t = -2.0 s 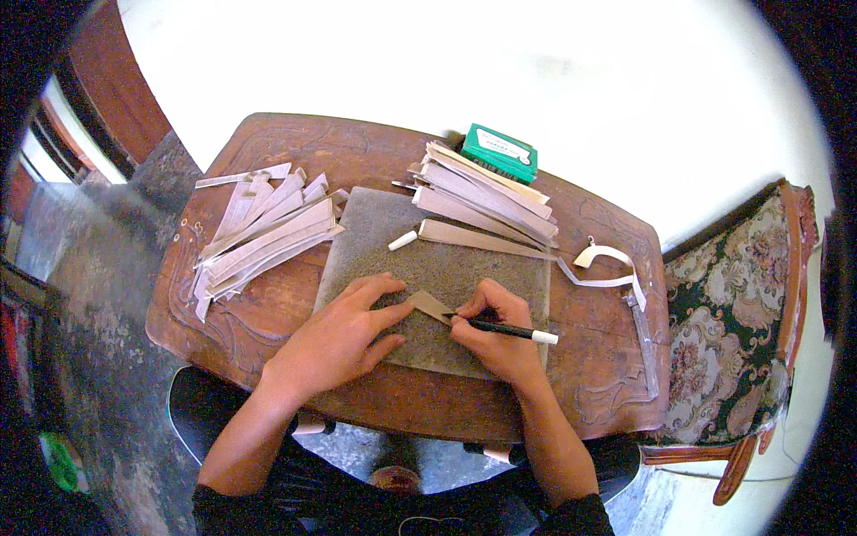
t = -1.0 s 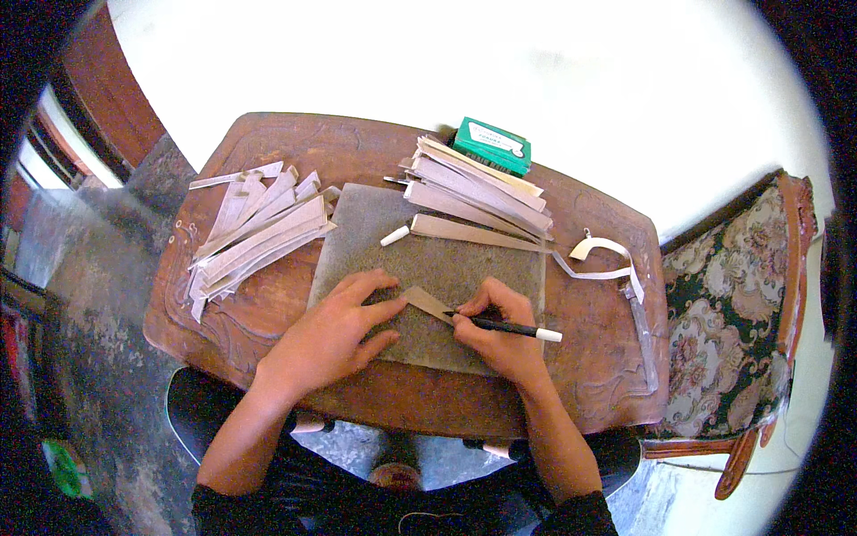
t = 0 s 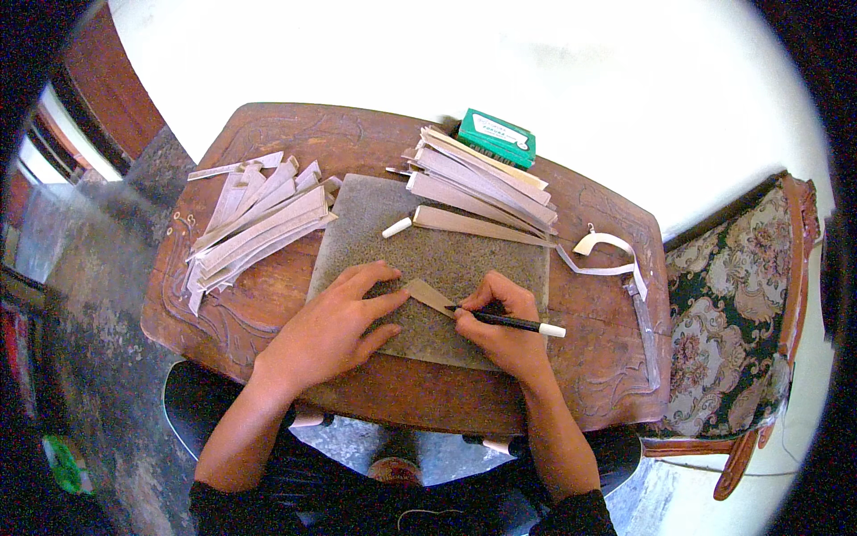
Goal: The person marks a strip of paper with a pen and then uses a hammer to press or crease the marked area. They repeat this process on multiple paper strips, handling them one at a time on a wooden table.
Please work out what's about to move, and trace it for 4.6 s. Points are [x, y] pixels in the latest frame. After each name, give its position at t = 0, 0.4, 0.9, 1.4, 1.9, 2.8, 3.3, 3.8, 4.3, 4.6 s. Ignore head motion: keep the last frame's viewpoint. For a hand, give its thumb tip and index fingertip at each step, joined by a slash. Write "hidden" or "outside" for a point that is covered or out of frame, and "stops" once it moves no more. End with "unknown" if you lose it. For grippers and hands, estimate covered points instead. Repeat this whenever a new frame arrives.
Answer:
black pen with white end: [513, 321] [515, 321] [512, 323] [513, 323] [512, 323] [518, 319] [517, 333] [516, 332] [515, 333] [526, 333]

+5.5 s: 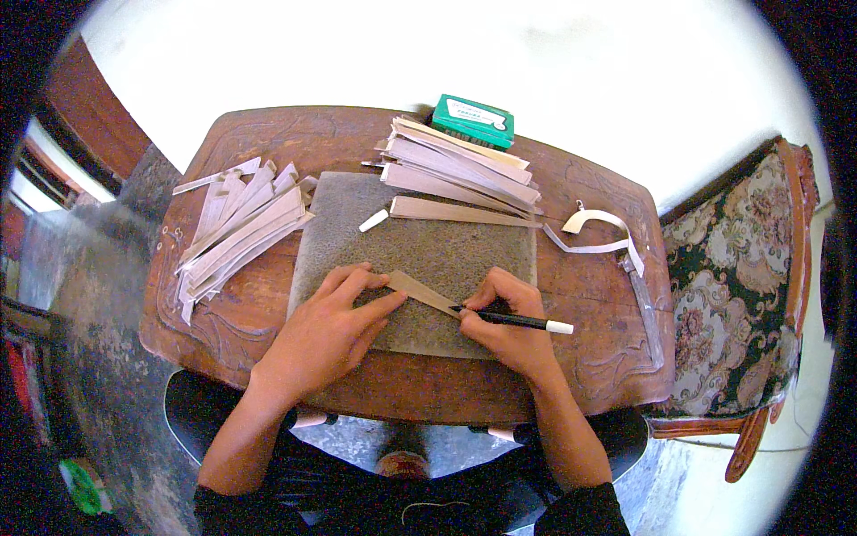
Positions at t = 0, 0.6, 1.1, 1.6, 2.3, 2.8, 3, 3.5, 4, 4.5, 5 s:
black pen with white end: [512, 319] [511, 319] [512, 319] [522, 321] [521, 322] [519, 322] [519, 323] [518, 322] [531, 334] stops
right hand: [463, 314]/[483, 308] [464, 315]/[481, 308] [463, 315]/[481, 308] [468, 315]/[488, 309] [471, 318]/[492, 312] [469, 319]/[491, 311] [469, 319]/[490, 311] [469, 320]/[488, 311] [481, 326]/[498, 319] stops

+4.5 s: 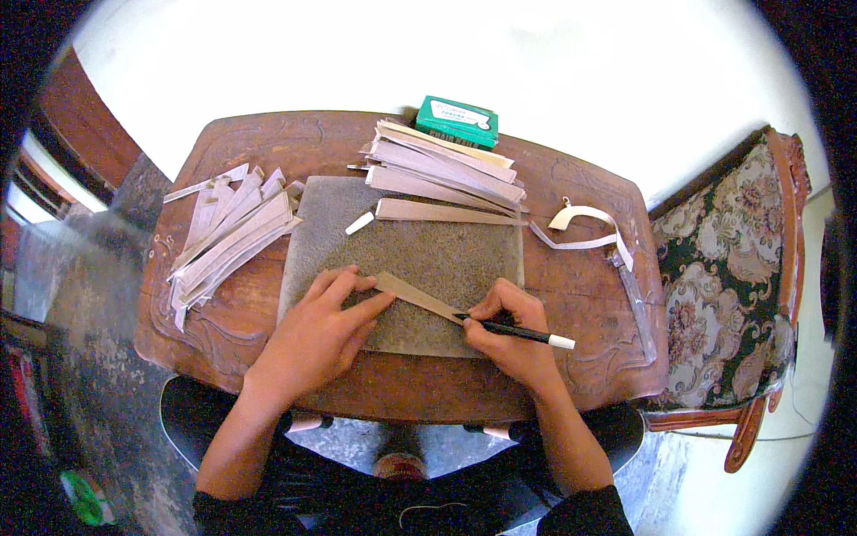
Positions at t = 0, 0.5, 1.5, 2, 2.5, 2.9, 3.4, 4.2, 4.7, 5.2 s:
black pen with white end: [516, 331] [514, 331] [524, 328] [521, 332] [520, 331] [520, 332] [536, 329] [527, 336] stops
left hand: [366, 325]/[389, 299] [366, 326]/[389, 298] [367, 329]/[395, 298] [362, 331]/[398, 301] [362, 331]/[397, 301] [363, 330]/[396, 300] [366, 334]/[395, 297] [423, 355]/[439, 315] stops

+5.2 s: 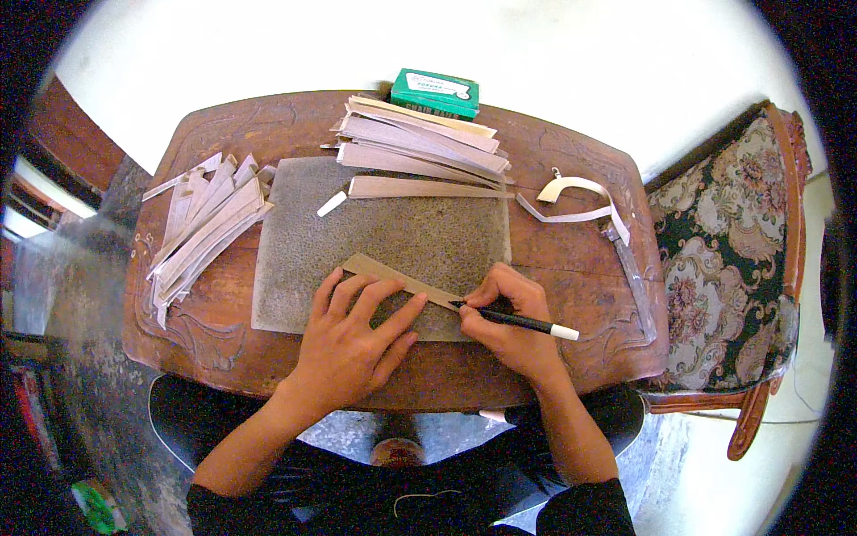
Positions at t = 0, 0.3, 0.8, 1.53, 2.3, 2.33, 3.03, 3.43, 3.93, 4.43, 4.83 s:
black pen with white end: [516, 319] [527, 318] [526, 320] [520, 320] [527, 319] [528, 319] stops
left hand: [408, 338]/[421, 299] [408, 336]/[418, 297] [422, 350]/[431, 298] stops
right hand: [464, 312]/[481, 304] [471, 311]/[488, 305] [472, 313]/[491, 305] [467, 312]/[487, 305] [471, 314]/[488, 304] [472, 314]/[489, 305] [478, 316]/[497, 308] [477, 315]/[499, 307] [478, 314]/[496, 307] stops

